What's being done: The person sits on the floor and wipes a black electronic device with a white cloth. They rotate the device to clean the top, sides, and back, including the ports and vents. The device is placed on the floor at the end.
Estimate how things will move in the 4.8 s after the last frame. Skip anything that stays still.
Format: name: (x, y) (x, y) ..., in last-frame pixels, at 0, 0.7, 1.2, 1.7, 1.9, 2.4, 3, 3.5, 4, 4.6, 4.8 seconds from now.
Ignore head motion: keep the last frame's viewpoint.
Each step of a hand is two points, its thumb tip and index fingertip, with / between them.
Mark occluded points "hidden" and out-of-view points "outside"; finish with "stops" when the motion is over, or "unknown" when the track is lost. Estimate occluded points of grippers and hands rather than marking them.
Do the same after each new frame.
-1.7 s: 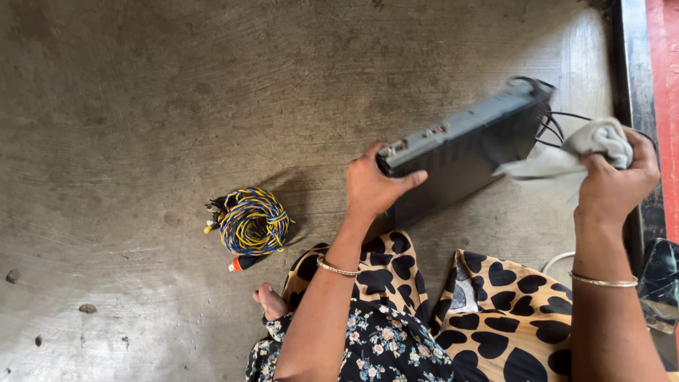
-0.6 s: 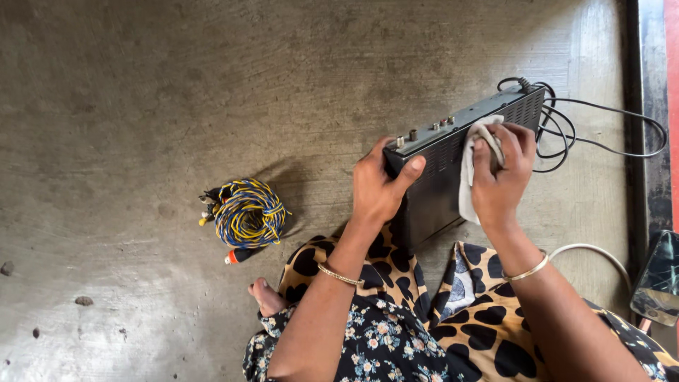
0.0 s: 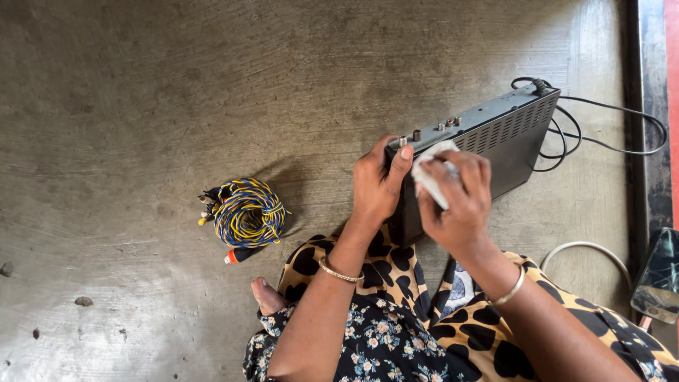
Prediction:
black set-top box: (480, 146) (454, 157) (464, 148) (455, 160) (455, 157) (472, 137) (480, 134) (477, 145) (466, 158) (474, 164) (470, 165)
white cloth: (433, 170) (465, 168) (470, 184) (466, 177) (465, 165) (450, 166) (457, 159) (447, 173) (489, 149) (519, 144) (516, 145)
left hand: (410, 148)/(401, 142) (415, 151)/(402, 150) (437, 173)/(408, 142) (437, 181)/(409, 142) (438, 185)/(411, 141) (432, 180)/(407, 141) (434, 187)/(404, 139) (432, 182)/(402, 142) (434, 185)/(404, 147) (439, 194)/(412, 148) (437, 195)/(408, 150)
right hand: (425, 182)/(428, 162) (460, 156)/(470, 148) (460, 159)/(462, 150) (465, 155)/(467, 143) (461, 154)/(464, 147) (450, 160)/(448, 152) (453, 150)/(454, 142) (449, 180)/(438, 176) (496, 139)/(490, 142) (529, 137)/(524, 114) (529, 135)/(524, 117)

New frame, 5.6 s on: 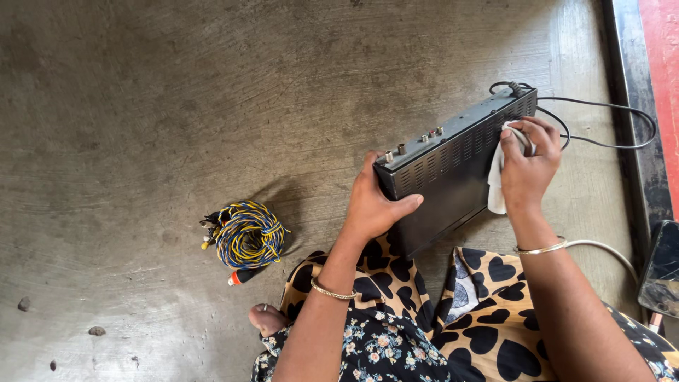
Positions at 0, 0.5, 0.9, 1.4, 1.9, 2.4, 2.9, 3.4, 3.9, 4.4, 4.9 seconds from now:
white cloth: (501, 170) (486, 169) (488, 163) (493, 169) (474, 174) (472, 179) (481, 174) (475, 161) (467, 165) (477, 167) (503, 160)
right hand: (506, 134)/(512, 125) (500, 143)/(499, 132) (495, 143)/(498, 124) (497, 139)/(501, 127) (477, 147)/(482, 142) (479, 150)/(483, 143) (488, 145)/(492, 140) (485, 148)/(479, 138) (470, 157)/(463, 152) (469, 164)/(465, 159) (515, 128)/(508, 121)

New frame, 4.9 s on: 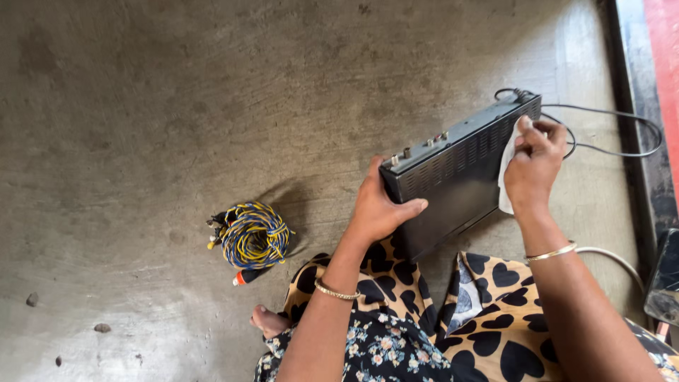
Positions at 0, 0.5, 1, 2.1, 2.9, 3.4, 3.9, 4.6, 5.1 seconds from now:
white cloth: (508, 164) (497, 168) (480, 164) (517, 159) (517, 158) (515, 163) (505, 162) (512, 163) (508, 167)
right hand: (520, 132)/(513, 126) (509, 133)/(503, 131) (493, 162)/(489, 136) (540, 132)/(534, 117) (543, 130)/(538, 115) (537, 124)/(534, 116) (519, 141)/(517, 126) (525, 127)/(519, 128) (517, 146)/(514, 136)

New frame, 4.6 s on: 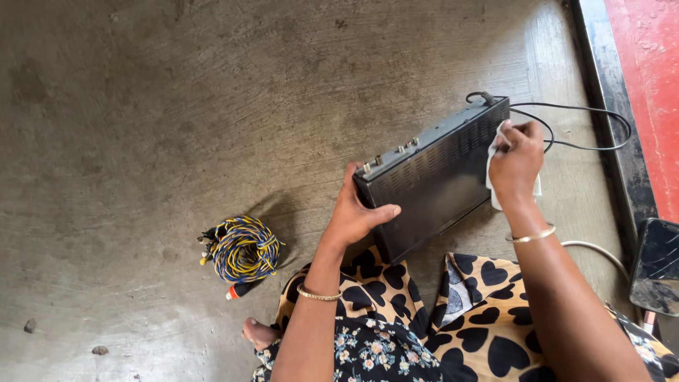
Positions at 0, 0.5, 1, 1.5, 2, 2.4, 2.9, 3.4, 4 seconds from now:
black set-top box: (432, 177) (432, 178) (435, 178) (427, 175) (427, 165) (422, 166) (421, 175) (435, 172) (427, 179)
white cloth: (494, 164) (491, 168) (481, 177) (463, 180) (450, 192) (437, 185) (441, 205) (440, 200) (447, 222)
left hand: (399, 209)/(374, 170) (400, 206)/(373, 165) (400, 208)/(373, 165) (396, 203)/(371, 165) (349, 166)/(354, 169) (342, 167)/(352, 178) (345, 167)/(351, 176) (371, 169)/(366, 170) (358, 163)/(356, 174)
right hand: (503, 129)/(498, 131) (498, 148)/(494, 138) (495, 152)/(489, 146) (442, 178)/(437, 163) (393, 205)/(384, 192) (392, 218)/(377, 210) (396, 244)/(383, 244) (403, 245)/(391, 247) (408, 235)/(412, 228)

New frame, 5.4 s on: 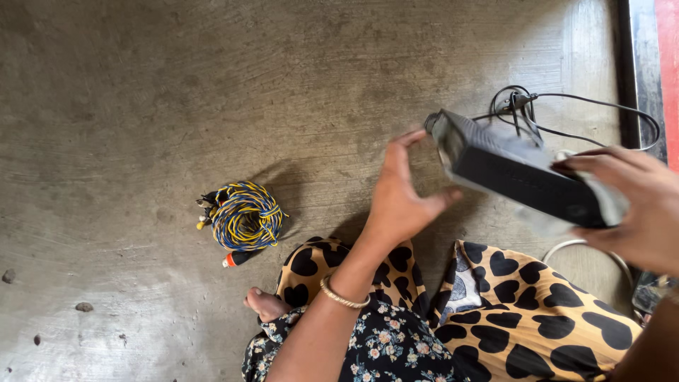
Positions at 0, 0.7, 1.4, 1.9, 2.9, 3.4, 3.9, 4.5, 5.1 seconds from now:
black set-top box: (520, 173) (492, 146) (490, 140) (488, 135) (504, 130) (494, 147) (498, 145) (494, 143) (501, 150)
white cloth: (578, 196) (577, 141) (562, 127) (502, 155) (482, 156) (543, 155) (549, 156) (556, 142) (545, 161)
left hand: (462, 197)/(419, 132) (464, 203)/(432, 152) (459, 193)/(431, 147) (456, 193)/(425, 149) (438, 181)/(428, 150) (460, 199)/(434, 152) (461, 198)/(434, 151) (459, 196)/(433, 151) (461, 201)/(439, 154)
right hand: (573, 229)/(567, 164) (562, 134)/(574, 122) (577, 157)/(553, 123) (492, 177)/(482, 146) (455, 211)/(426, 186) (556, 132)/(550, 112) (576, 170)/(555, 140) (566, 150)/(558, 127) (573, 143)/(569, 127)

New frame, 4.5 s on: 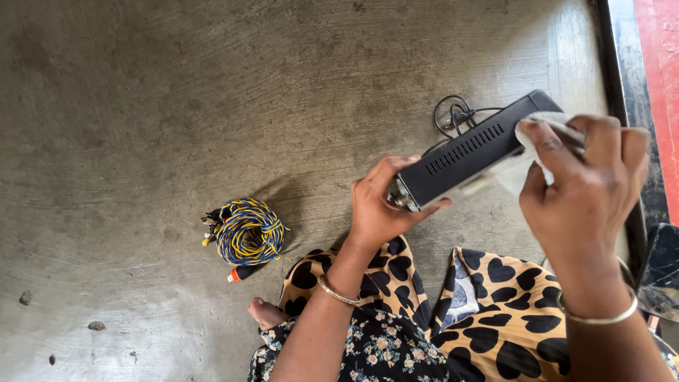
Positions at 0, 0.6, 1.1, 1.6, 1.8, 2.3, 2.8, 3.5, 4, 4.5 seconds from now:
black set-top box: (476, 151) (483, 157) (479, 150) (481, 162) (498, 143) (472, 165) (461, 166) (448, 123) (452, 124) (492, 120)
white cloth: (536, 146) (528, 165) (492, 157) (523, 151) (469, 164) (514, 137) (516, 138) (458, 141) (475, 155) (455, 154)
left hand: (447, 202)/(420, 160) (450, 207)/(425, 164) (439, 207)/(415, 164) (451, 206)/(426, 162) (442, 203)/(421, 162) (448, 209)/(424, 163) (450, 204)/(422, 159) (419, 186)/(394, 140) (419, 195)/(390, 134) (428, 192)/(410, 145)
right hand: (547, 154)/(537, 132) (552, 147)/(546, 132) (495, 167)/(475, 153) (517, 147)/(499, 125) (455, 191)/(416, 179) (496, 156)/(480, 124) (470, 173)/(470, 134) (435, 188)/(442, 145) (421, 200)/(432, 158) (418, 203)/(398, 183)

